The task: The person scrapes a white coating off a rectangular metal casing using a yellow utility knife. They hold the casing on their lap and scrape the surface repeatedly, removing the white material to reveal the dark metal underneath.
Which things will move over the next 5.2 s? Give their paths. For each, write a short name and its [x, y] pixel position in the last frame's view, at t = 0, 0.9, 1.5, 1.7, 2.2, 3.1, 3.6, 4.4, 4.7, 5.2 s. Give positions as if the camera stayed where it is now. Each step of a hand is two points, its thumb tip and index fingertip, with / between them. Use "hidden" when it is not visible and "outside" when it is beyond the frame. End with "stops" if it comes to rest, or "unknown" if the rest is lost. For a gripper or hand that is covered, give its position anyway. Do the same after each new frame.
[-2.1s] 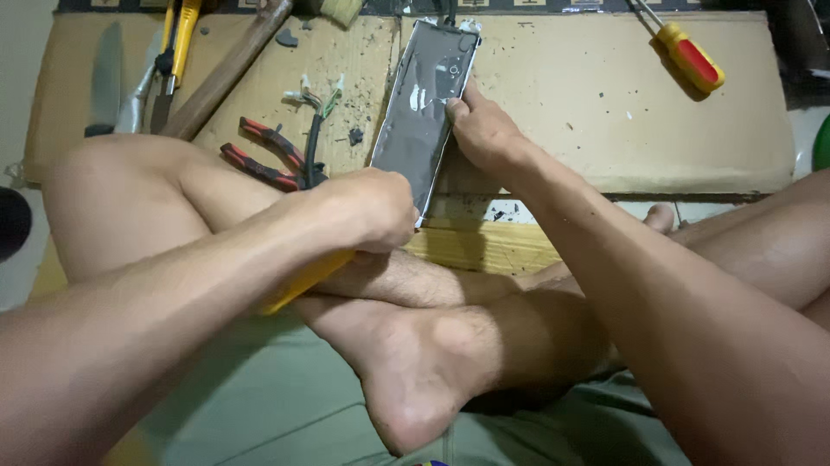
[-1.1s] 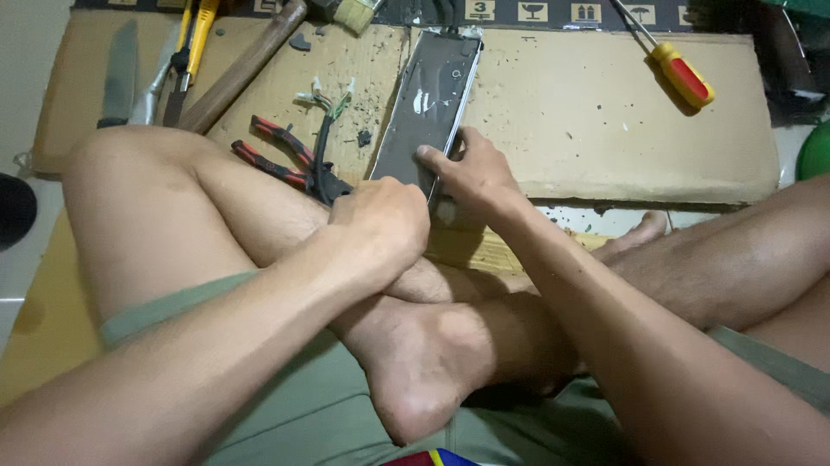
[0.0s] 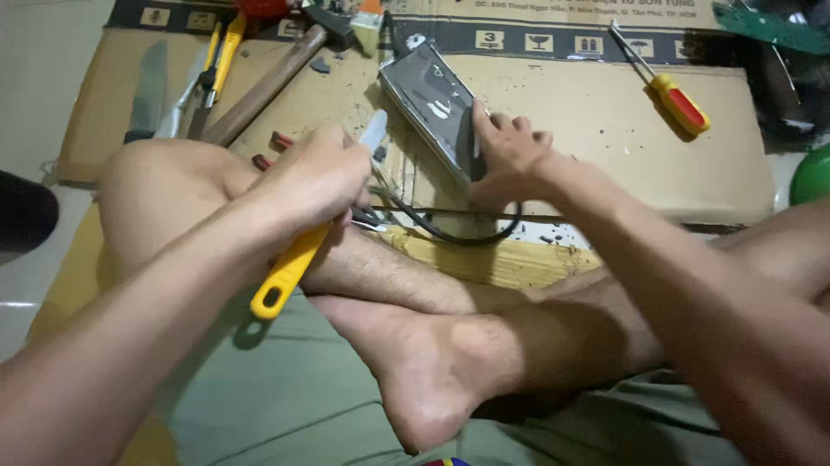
rectangular metal casing with black cables: [438, 114] [477, 123] [484, 122] [489, 124] [501, 131] [500, 121] [515, 131] [469, 178] [475, 182] [478, 182]
yellow-handled knife: [315, 223] [537, 159] [479, 107] [493, 81] [529, 48] [453, 92] [462, 97] [443, 121] [517, 138] hidden
left hand: [364, 165]/[360, 172] [533, 174]/[519, 183] [535, 135]/[511, 141] [543, 131]/[521, 130] [546, 93]/[534, 89] [446, 145]/[515, 91] [503, 159]/[471, 125] [496, 123]/[482, 136] [486, 135]/[476, 146] [500, 152]/[486, 157]
right hand: [460, 193]/[476, 105] [555, 165]/[556, 177] [558, 166]/[567, 179] [561, 166]/[568, 182] [570, 161]/[580, 186] [529, 172]/[555, 185] [604, 65]/[618, 116] [560, 135]/[548, 139] [559, 139]/[546, 144] [556, 138]/[543, 144]

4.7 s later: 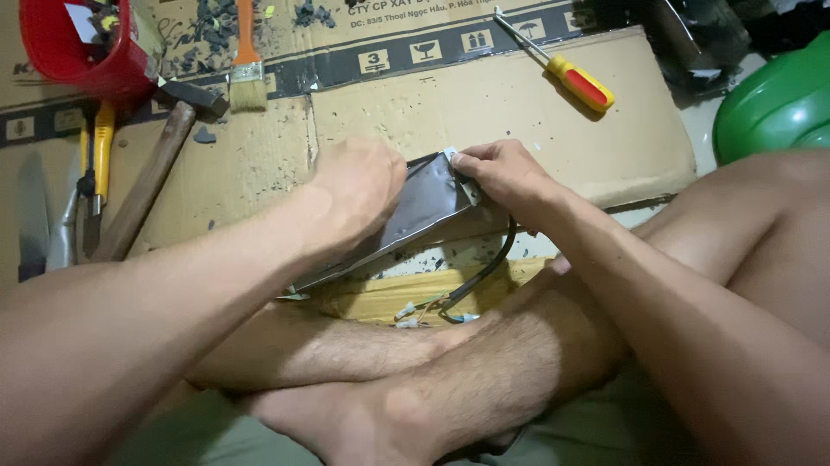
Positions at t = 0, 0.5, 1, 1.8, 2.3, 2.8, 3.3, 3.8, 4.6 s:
yellow-handled knife: [410, 170] hidden hidden hidden [389, 256] [399, 285] [431, 261] [403, 262] [418, 249]
left hand: [376, 177]/[372, 187] [400, 185]/[388, 193] [410, 173]/[399, 178] [399, 145]/[382, 160] [420, 241]/[421, 225] [462, 228]/[443, 227] [474, 216]/[463, 218] [456, 222]/[445, 230] [457, 245]/[447, 230]
right hand: [448, 165]/[441, 168] [445, 164]/[438, 168] [450, 159]/[446, 166] [454, 155]/[448, 158] [468, 181]/[464, 191] [473, 191]/[474, 203] [469, 197]/[477, 206] [469, 190]/[471, 205] [474, 189]/[479, 208]

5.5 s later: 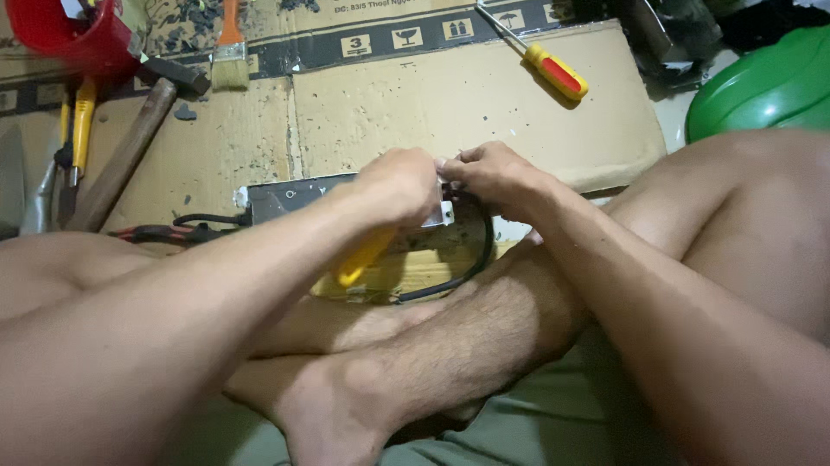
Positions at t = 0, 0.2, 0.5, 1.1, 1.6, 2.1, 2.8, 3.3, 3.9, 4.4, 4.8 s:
rectangular metal casing with black cables: [342, 205] [343, 203] [346, 204] [342, 206] [347, 206] [343, 206] [344, 205] [344, 204] [361, 230] [341, 203] [350, 204]
yellow-handled knife: [379, 242] [362, 236] [391, 241] [360, 255] [383, 231] [362, 244] [368, 257] [365, 261] [409, 224] [338, 262] [336, 238]
left hand: [433, 197]/[425, 208] [428, 189]/[413, 200] [437, 196]/[429, 199] [422, 207]/[400, 213] [412, 223]/[422, 216] [423, 210]/[409, 213] [437, 227]/[418, 239] [431, 230]/[409, 243] [432, 211]/[428, 220] [421, 216]/[408, 235] [418, 207]/[402, 232]
right hand: [440, 167]/[446, 185] [436, 166]/[442, 186] [439, 170]/[448, 186] [439, 171]/[445, 193] [445, 167]/[447, 187] [431, 174]/[440, 181] [422, 166]/[439, 184] [428, 165]/[451, 175] [450, 202]/[474, 199] [430, 171]/[444, 182] [437, 168]/[447, 175]

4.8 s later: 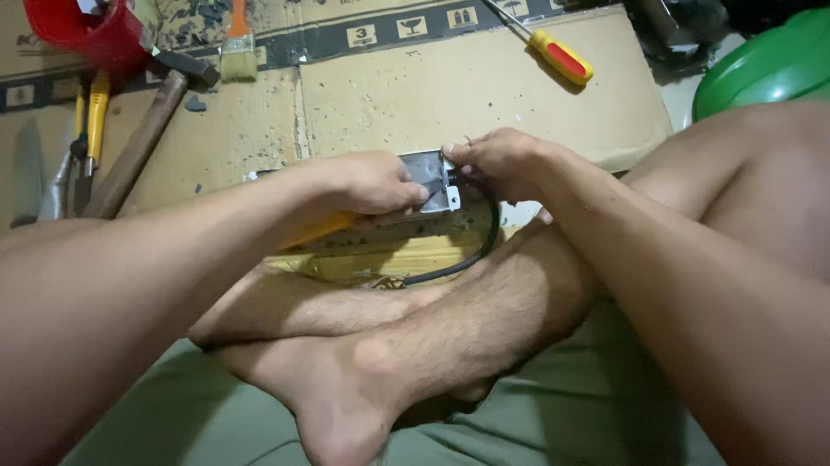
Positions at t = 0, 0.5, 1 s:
yellow-handled knife: [344, 220] [367, 254] [368, 252]
left hand: [424, 189]/[409, 215] [407, 261]/[396, 267] [406, 244]/[401, 251]
right hand: [443, 152]/[453, 161] [432, 154]/[444, 168] [452, 173]/[448, 177]

